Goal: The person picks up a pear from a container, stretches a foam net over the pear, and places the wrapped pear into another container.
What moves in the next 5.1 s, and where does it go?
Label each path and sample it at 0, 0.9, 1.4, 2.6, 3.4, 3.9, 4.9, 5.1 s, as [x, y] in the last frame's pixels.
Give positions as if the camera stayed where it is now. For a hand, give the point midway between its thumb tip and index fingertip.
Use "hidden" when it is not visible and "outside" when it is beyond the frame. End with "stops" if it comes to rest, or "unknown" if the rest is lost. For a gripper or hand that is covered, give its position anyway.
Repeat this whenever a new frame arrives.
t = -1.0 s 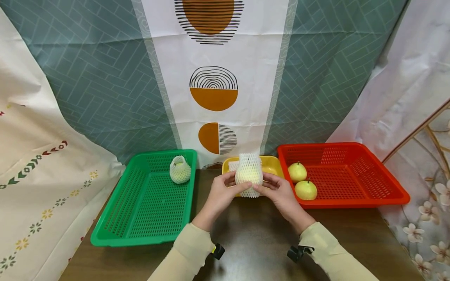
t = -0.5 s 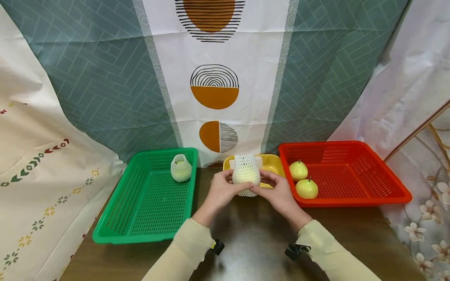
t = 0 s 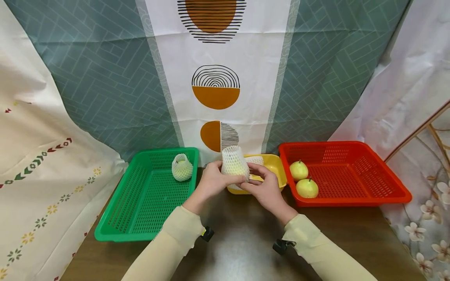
pear wrapped in white foam net: [235, 168] [187, 151] [162, 145] [163, 166] stops
left hand: [237, 173] [188, 154] [161, 148] [158, 166] [162, 172] [154, 162] [212, 132] [222, 138]
right hand: [241, 173] [199, 186] [187, 198] [188, 198] [188, 198] [191, 191] [239, 154] [248, 153]

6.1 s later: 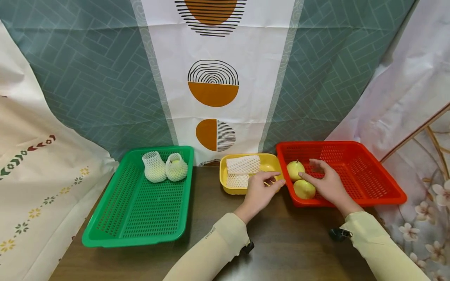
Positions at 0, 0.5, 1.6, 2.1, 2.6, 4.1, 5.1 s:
yellow-green pear: [304, 189] [303, 188] [303, 188] [307, 184] [309, 171] [254, 187] [247, 204]
left hand: [281, 178] [293, 189] [293, 189] [293, 190] [293, 190] [243, 185] [246, 208]
right hand: [304, 167] [302, 185] [299, 189] [304, 183] [305, 169] [252, 186] [244, 206]

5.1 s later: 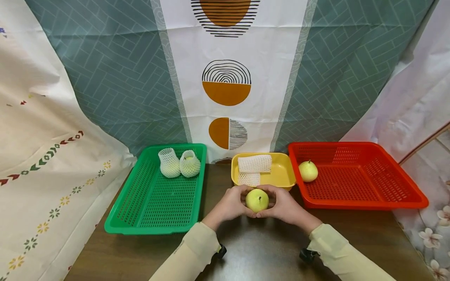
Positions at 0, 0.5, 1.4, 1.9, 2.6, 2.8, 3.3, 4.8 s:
left hand: [256, 205] [255, 209] [254, 209] [246, 194] [232, 168] [232, 172] [233, 176] [233, 176]
right hand: [254, 202] [254, 205] [254, 201] [257, 199] [261, 169] [259, 166] [253, 165] [264, 164]

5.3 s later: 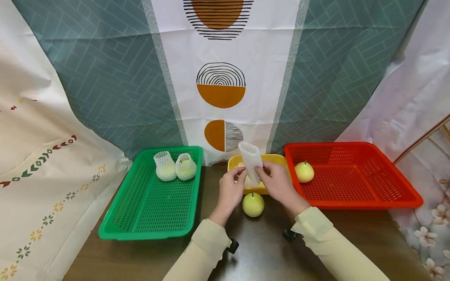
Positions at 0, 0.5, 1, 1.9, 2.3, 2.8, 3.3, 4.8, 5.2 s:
white foam net sleeve: [251, 161] [246, 161] [251, 161] [250, 178] [250, 181] [245, 174] [249, 187] [253, 197] [253, 197]
left hand: [243, 170] [242, 167] [246, 168] [247, 173] [247, 172] [242, 171] [244, 186] [245, 203] [251, 206]
right hand: [252, 168] [248, 172] [252, 173] [252, 173] [254, 174] [256, 172] [259, 187] [258, 201] [254, 205]

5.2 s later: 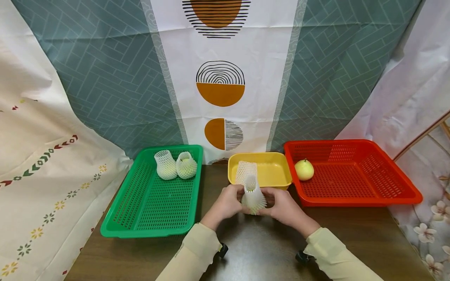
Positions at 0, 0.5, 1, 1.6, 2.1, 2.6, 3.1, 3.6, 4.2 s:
yellow-green pear: [254, 202] [254, 202] [254, 202] [254, 201] [254, 201] [255, 181] [257, 176] stops
white foam net sleeve: [253, 195] [253, 195] [253, 196] [253, 197] [254, 197] [255, 174] [258, 170] stops
left hand: [251, 204] [251, 206] [250, 207] [252, 204] [253, 203] [246, 176] [249, 172] stops
right hand: [254, 202] [254, 203] [255, 205] [254, 201] [255, 202] [260, 176] [260, 170] stops

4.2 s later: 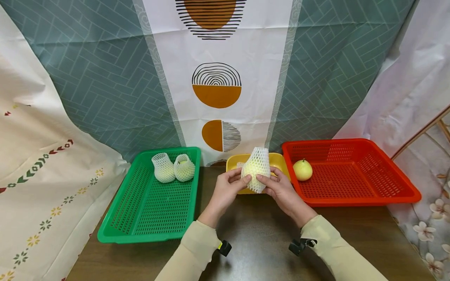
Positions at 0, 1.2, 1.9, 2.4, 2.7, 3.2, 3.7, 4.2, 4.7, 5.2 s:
yellow-green pear: [255, 176] [255, 170] [251, 171] [247, 172] [244, 170] [227, 157] [201, 153] [176, 160] [176, 176] [173, 180]
white foam net sleeve: [257, 170] [256, 165] [250, 166] [247, 166] [243, 164] [225, 152] [198, 148] [174, 155] [175, 172] [172, 176]
left hand: [246, 173] [244, 163] [251, 173] [249, 173] [246, 170] [227, 156] [200, 152] [174, 160] [173, 175] [170, 178]
right hand: [258, 172] [257, 170] [254, 173] [250, 173] [246, 171] [235, 169] [207, 185] [190, 197] stops

